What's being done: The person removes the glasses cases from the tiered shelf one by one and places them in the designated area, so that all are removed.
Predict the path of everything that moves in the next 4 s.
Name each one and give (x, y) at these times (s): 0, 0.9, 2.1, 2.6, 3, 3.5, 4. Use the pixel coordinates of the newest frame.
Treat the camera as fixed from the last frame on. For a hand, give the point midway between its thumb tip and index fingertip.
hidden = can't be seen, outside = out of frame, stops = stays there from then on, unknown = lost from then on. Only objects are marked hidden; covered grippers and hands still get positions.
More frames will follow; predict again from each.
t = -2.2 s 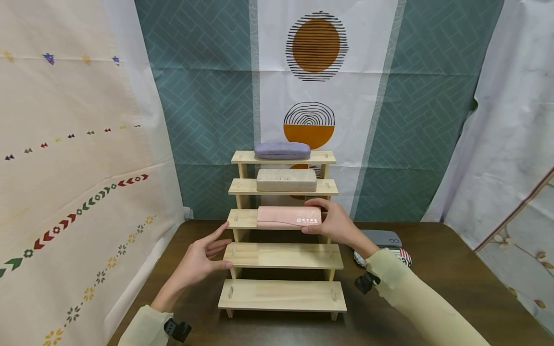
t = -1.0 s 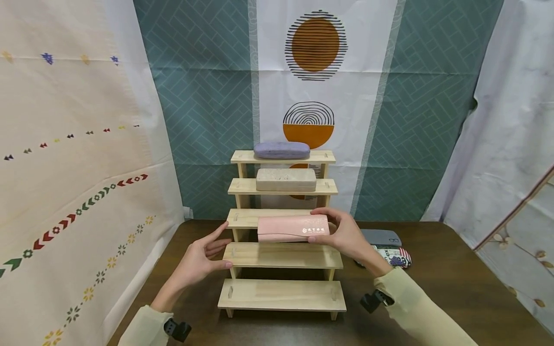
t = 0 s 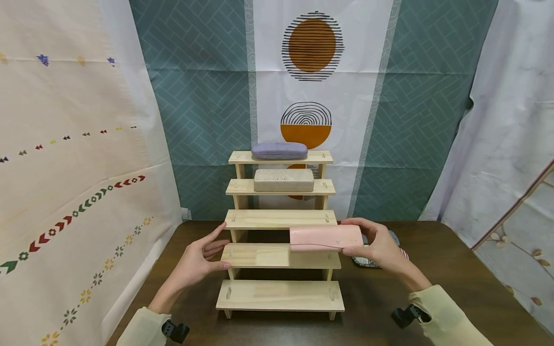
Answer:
pink glasses case: (326, 238) (369, 247) (399, 273) (398, 279) stops
right hand: (341, 237) (384, 248) (414, 272) (411, 276) stops

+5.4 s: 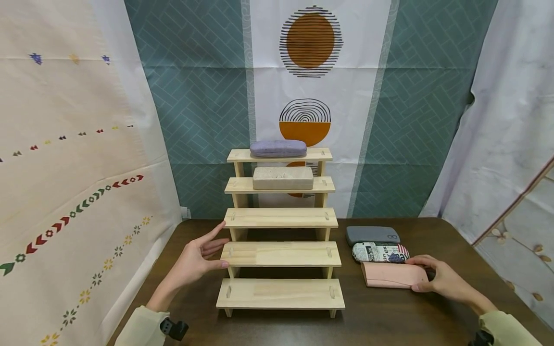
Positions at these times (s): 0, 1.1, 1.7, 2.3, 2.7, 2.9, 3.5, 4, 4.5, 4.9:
right hand: (406, 275) (407, 273) (385, 237) (327, 191) (307, 177) (303, 176) (304, 177) stops

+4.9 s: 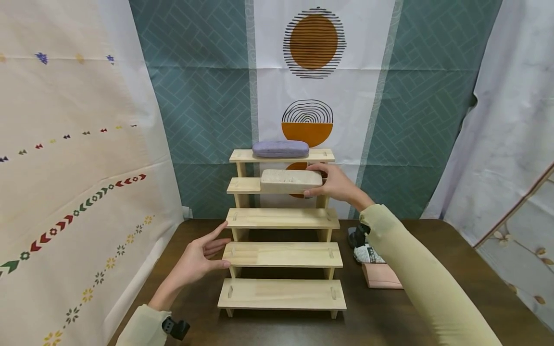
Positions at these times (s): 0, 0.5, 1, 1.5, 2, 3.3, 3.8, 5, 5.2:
beige rectangular glasses case: (292, 182) (292, 182) (293, 185) (297, 188) (305, 196) (341, 229) (357, 237) (408, 264) (409, 273)
right hand: (303, 181) (304, 181) (306, 182) (311, 187) (320, 196) (357, 229) (374, 237) (426, 265) (428, 272)

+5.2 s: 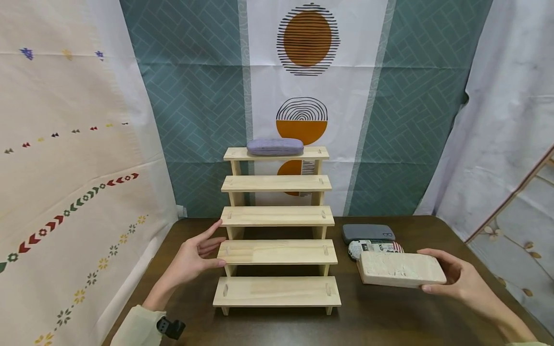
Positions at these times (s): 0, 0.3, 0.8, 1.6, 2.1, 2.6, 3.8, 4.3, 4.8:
beige rectangular glasses case: (402, 269) (408, 281) (408, 293) (405, 296) stops
right hand: (420, 268) (424, 278) (424, 289) (421, 291) (418, 290) stops

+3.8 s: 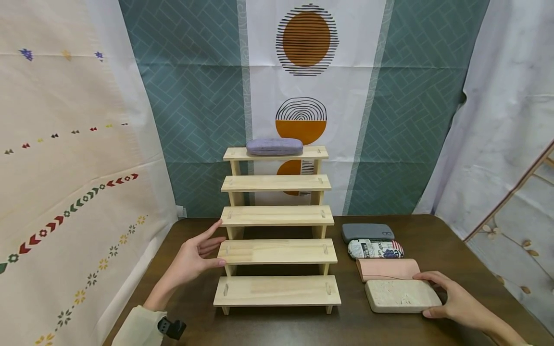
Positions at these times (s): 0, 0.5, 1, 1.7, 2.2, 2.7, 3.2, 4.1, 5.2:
beige rectangular glasses case: (403, 296) (403, 296) (403, 296) (390, 295) stops
right hand: (415, 294) (415, 293) (416, 293) (377, 233) (329, 175) (305, 149) (290, 145) stops

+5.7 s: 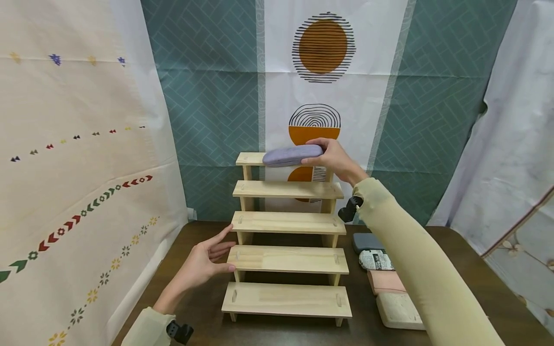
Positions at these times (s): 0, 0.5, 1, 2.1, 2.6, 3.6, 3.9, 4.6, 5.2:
purple glasses case: (293, 156) (295, 159) (300, 170) (327, 212) (355, 234) (435, 264) (449, 271) (469, 282) (481, 293)
right hand: (302, 153) (305, 157) (311, 168) (339, 211) (368, 232) (449, 264) (463, 270) (481, 281) (490, 288)

